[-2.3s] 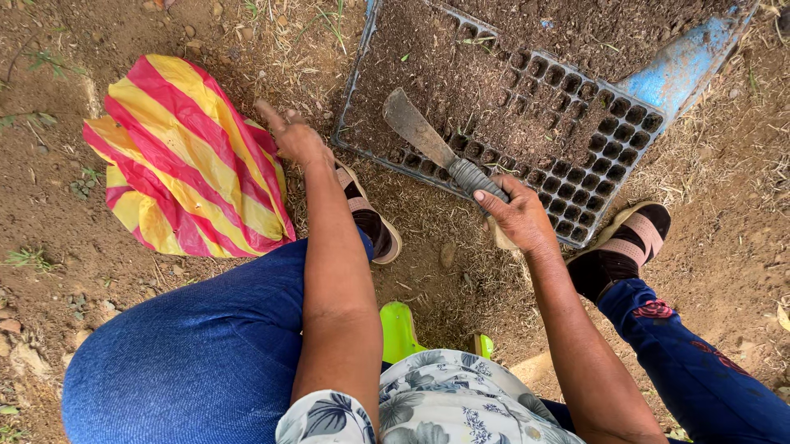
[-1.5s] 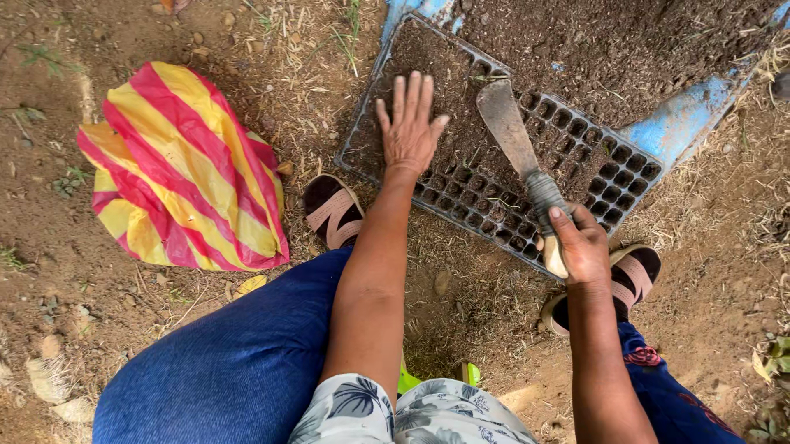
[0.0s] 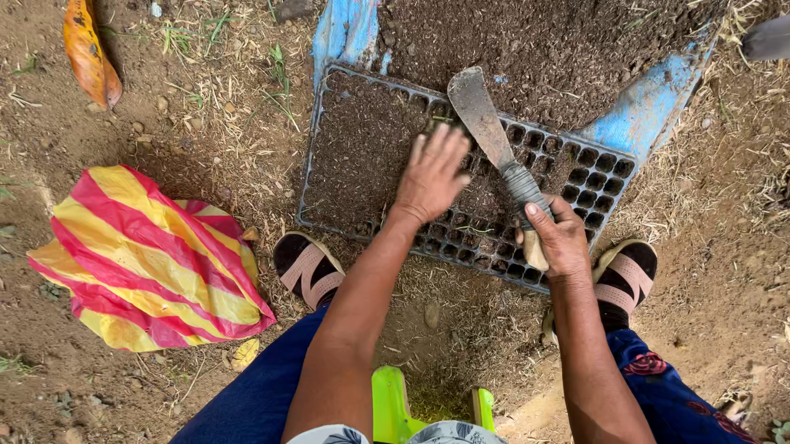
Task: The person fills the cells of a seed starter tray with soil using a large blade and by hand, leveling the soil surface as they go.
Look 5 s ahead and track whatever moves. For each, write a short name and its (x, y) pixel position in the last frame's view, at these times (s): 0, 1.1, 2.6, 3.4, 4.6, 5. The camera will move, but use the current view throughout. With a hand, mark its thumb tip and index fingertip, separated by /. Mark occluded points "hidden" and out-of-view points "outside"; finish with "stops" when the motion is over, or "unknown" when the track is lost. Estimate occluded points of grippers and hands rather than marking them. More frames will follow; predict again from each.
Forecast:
machete with gray wrapped handle: (505, 164) (506, 159) (533, 153) (534, 154) (546, 147) (561, 150)
left hand: (463, 173)/(461, 139) (410, 138)/(380, 106) (485, 139)/(476, 102) (473, 150)/(456, 104) (452, 139)/(427, 98) (495, 173)/(490, 132)
right hand: (531, 206)/(529, 202) (532, 203)/(531, 198) (553, 199)/(551, 196) (550, 197)/(548, 194) (561, 196)/(562, 192) (579, 191)/(574, 189)

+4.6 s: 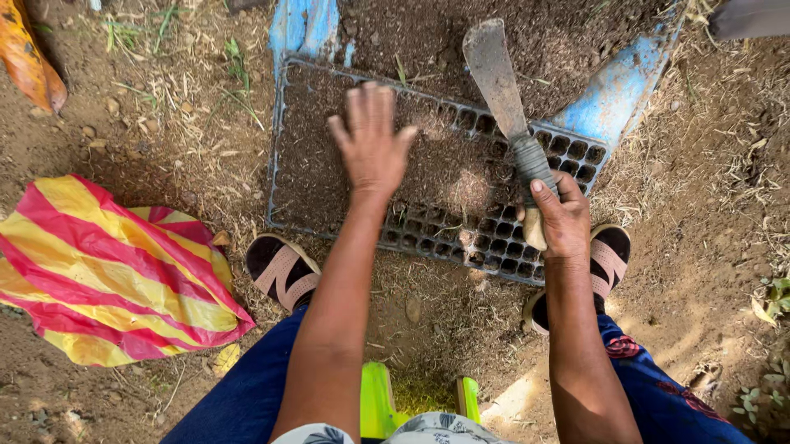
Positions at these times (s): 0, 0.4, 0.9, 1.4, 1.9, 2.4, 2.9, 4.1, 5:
machete with gray wrapped handle: (516, 132) (533, 133) (548, 60) (486, 75) (443, 150) (419, 183) (405, 181) (511, 204) (587, 219)
left hand: (421, 130)/(392, 90) (469, 162)/(461, 120) (415, 27)/outside outside (372, 49)/(353, 45) (345, 87)/(315, 89) (331, 97)/(301, 100) (464, 110)/(453, 94) (546, 144)/(546, 113)
right hand: (535, 181)/(536, 177) (554, 174)/(550, 172) (565, 84)/(576, 79) (497, 111)/(512, 103) (461, 189)/(463, 180) (433, 213)/(439, 207) (418, 209)/(435, 191) (534, 234)/(521, 229) (603, 252)/(588, 257)

